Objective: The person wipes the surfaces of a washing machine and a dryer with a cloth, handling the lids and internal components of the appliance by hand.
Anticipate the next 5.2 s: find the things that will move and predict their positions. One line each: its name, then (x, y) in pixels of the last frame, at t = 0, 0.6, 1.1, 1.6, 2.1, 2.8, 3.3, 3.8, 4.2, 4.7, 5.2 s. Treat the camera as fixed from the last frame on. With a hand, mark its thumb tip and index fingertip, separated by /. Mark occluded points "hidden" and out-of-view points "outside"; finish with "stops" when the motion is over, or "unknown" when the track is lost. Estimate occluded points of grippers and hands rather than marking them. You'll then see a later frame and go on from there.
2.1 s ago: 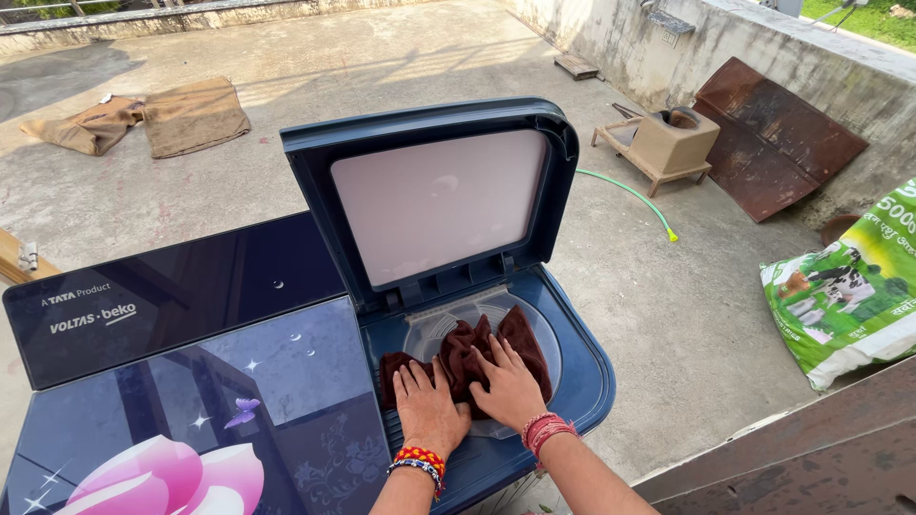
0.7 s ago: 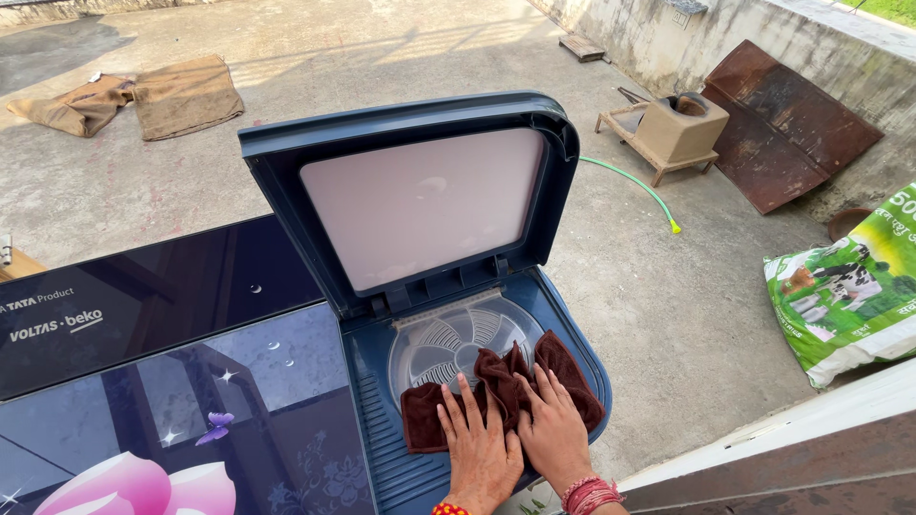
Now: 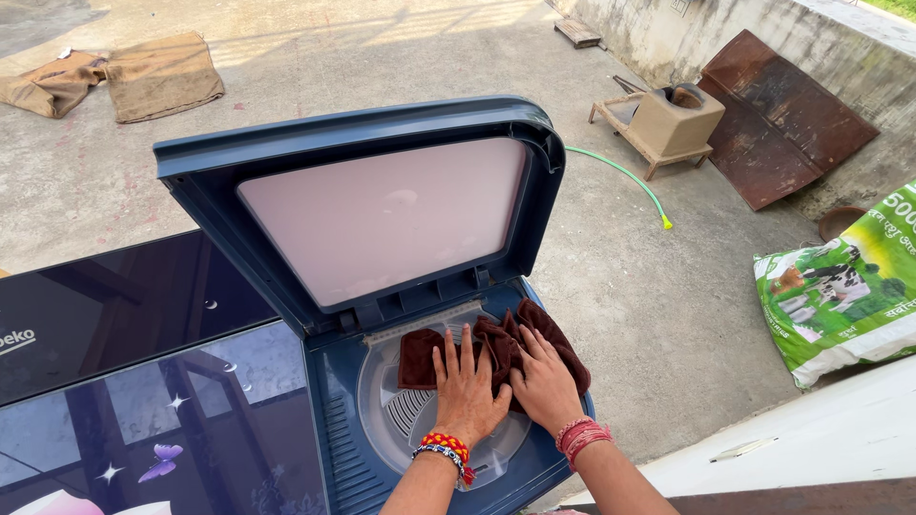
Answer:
dark brown cloth: (495, 355) (479, 325) (457, 332) (423, 378) (433, 423) (482, 416) (485, 364) (479, 342) (452, 360) (435, 411) (426, 426)
left hand: (505, 388)/(484, 342) (493, 348)/(463, 309) (456, 365)/(415, 328) (422, 420)/(378, 379) (434, 482)/(383, 436) (487, 459)/(449, 400) (489, 403)/(453, 351) (482, 373)/(447, 327) (451, 400)/(417, 349) (431, 464)/(396, 408) (420, 461)/(390, 416)
right hand: (515, 368)/(516, 340) (502, 331)/(502, 303) (472, 348)/(479, 318) (432, 400)/(433, 358) (446, 466)/(443, 410) (499, 447)/(505, 403) (499, 388)/(498, 350) (492, 358)/(495, 329) (460, 387)/(464, 345) (446, 452)/(445, 401) (438, 458)/(437, 416)

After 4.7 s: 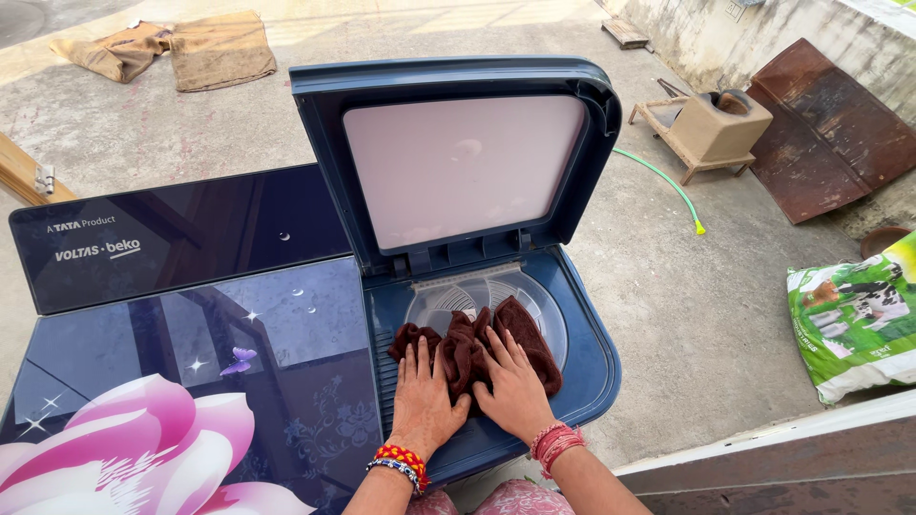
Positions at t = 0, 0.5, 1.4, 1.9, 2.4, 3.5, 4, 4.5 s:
dark brown cloth: (471, 348) (466, 350) (382, 304) (291, 324) (211, 353) (202, 381) (189, 400) (202, 403)
left hand: (464, 393)/(436, 341) (456, 386)/(432, 345) (374, 360)/(334, 327) (264, 394)/(209, 371) (162, 430)/(92, 414) (154, 435)/(88, 404) (159, 405)/(113, 376) (265, 364)/(237, 332)
right hand: (479, 382)/(481, 339) (473, 384)/(474, 349) (383, 356)/(380, 315) (276, 387)/(264, 345) (183, 417)/(162, 373) (137, 430)/(118, 392) (167, 400)/(159, 361) (274, 360)/(268, 325)

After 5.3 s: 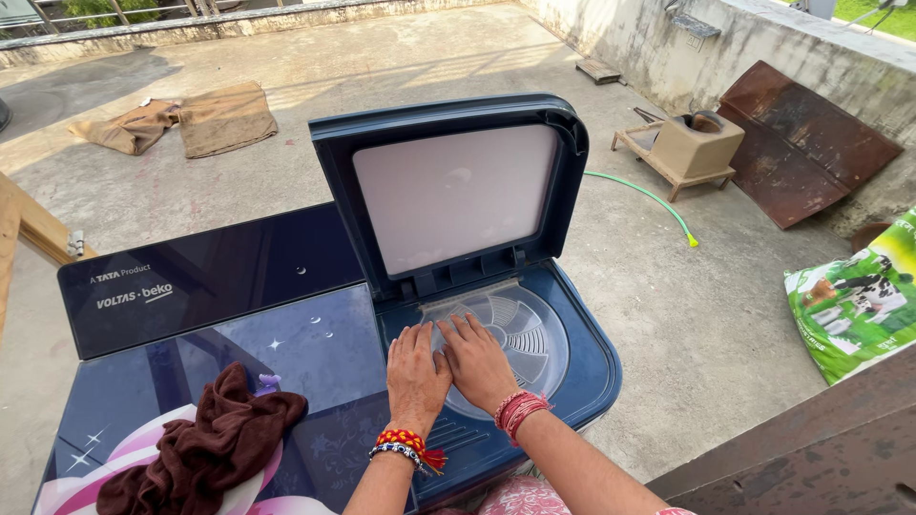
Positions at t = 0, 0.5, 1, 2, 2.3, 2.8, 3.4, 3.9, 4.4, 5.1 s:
round translucent plastic inner lid: (494, 340) (494, 340) (494, 340) (494, 340) (489, 347) (485, 326) (481, 297) (470, 274) (464, 258) (456, 246)
left hand: (437, 351)/(426, 323) (487, 378)/(479, 350) (509, 409)/(500, 380) (507, 443)/(509, 402) (505, 441)/(508, 401) (500, 384)/(503, 355) (489, 292)/(484, 280) (469, 258)/(464, 234) (457, 229)/(442, 193) (445, 213)/(429, 179)
right hand: (446, 350)/(442, 322) (494, 371)/(494, 348) (518, 405)/(513, 385) (538, 435)/(518, 403) (539, 434)/(519, 403) (526, 384)/(513, 352) (506, 295)/(493, 258) (474, 260)/(478, 218) (459, 233)/(456, 195) (453, 214)/(451, 175)

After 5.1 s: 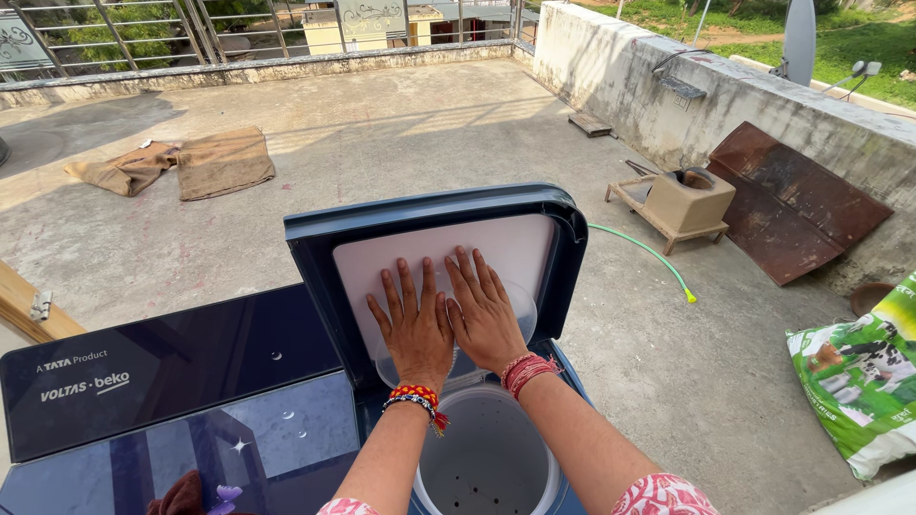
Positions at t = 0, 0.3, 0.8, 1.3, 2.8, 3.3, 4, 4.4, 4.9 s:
dark brown cloth: (180, 496) (180, 496) (180, 496) (180, 496) (180, 496) (218, 507) (355, 490) (460, 478) (516, 504)
left hand: (443, 297)/(426, 261) (444, 298)/(427, 261) (448, 301)/(430, 264) (453, 325)/(441, 286) outside outside outside (514, 509)/(482, 495) outside
right hand: (451, 300)/(450, 257) (455, 302)/(449, 258) (455, 305)/(449, 261) (460, 327)/(448, 281) outside outside outside/(360, 514) outside/(508, 494) outside

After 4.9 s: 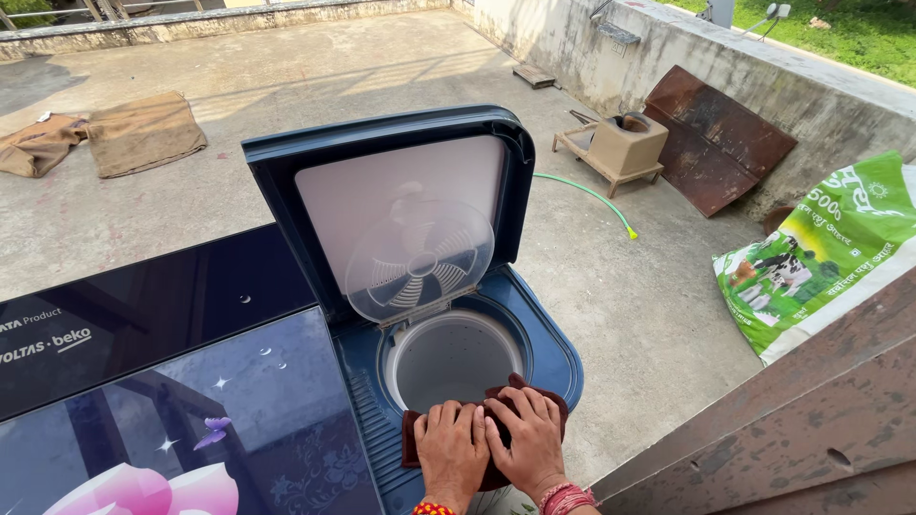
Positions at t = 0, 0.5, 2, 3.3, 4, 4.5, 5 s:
dark brown cloth: (484, 419) (496, 418) (477, 330) (507, 350) (518, 370) (516, 379) (502, 397)
left hand: (482, 414)/(474, 414) (523, 417)/(483, 399) (503, 322)/(500, 287) (520, 348)/(520, 314) (533, 387)/(540, 354) (525, 408)/(533, 374) (503, 450)/(505, 404)
right hand: (489, 423)/(491, 405) (501, 416)/(504, 392) (513, 314)/(506, 286) (523, 338)/(529, 311) (536, 383)/(549, 352) (530, 403)/(543, 372) (505, 439)/(519, 399)

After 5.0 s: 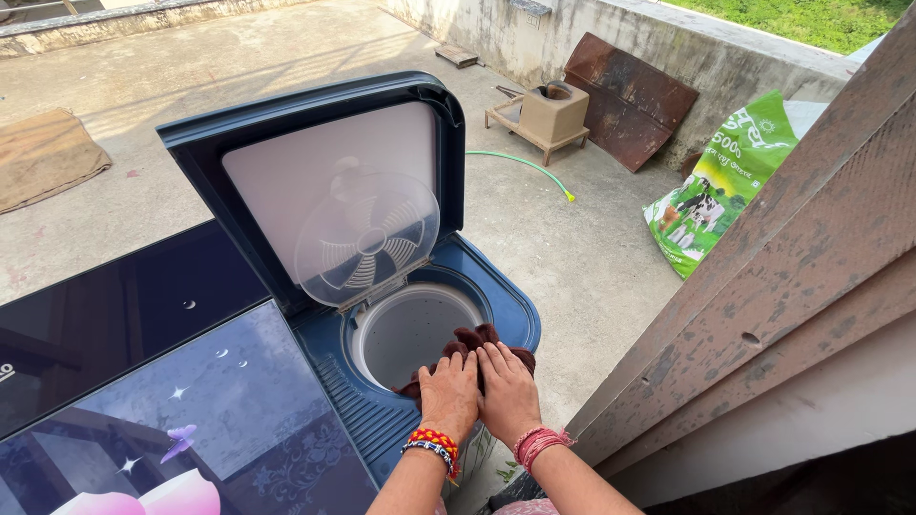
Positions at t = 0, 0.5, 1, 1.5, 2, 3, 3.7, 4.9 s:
dark brown cloth: (469, 360) (421, 389) (397, 385) (381, 373) (345, 343) (338, 319) (348, 346) (376, 374)
left hand: (474, 395)/(470, 354) (415, 410)/(403, 378) (386, 410)/(370, 373) (373, 396)/(357, 357) (350, 367)/(339, 332) (331, 337)/(329, 326) (354, 360)/(351, 353) (389, 396)/(381, 386)
right hand: (475, 384)/(482, 347) (424, 416)/(420, 370) (392, 420)/(383, 367) (379, 403)/(368, 358) (361, 374)/(349, 335) (345, 335)/(335, 317) (365, 370)/(356, 354) (402, 402)/(384, 371)

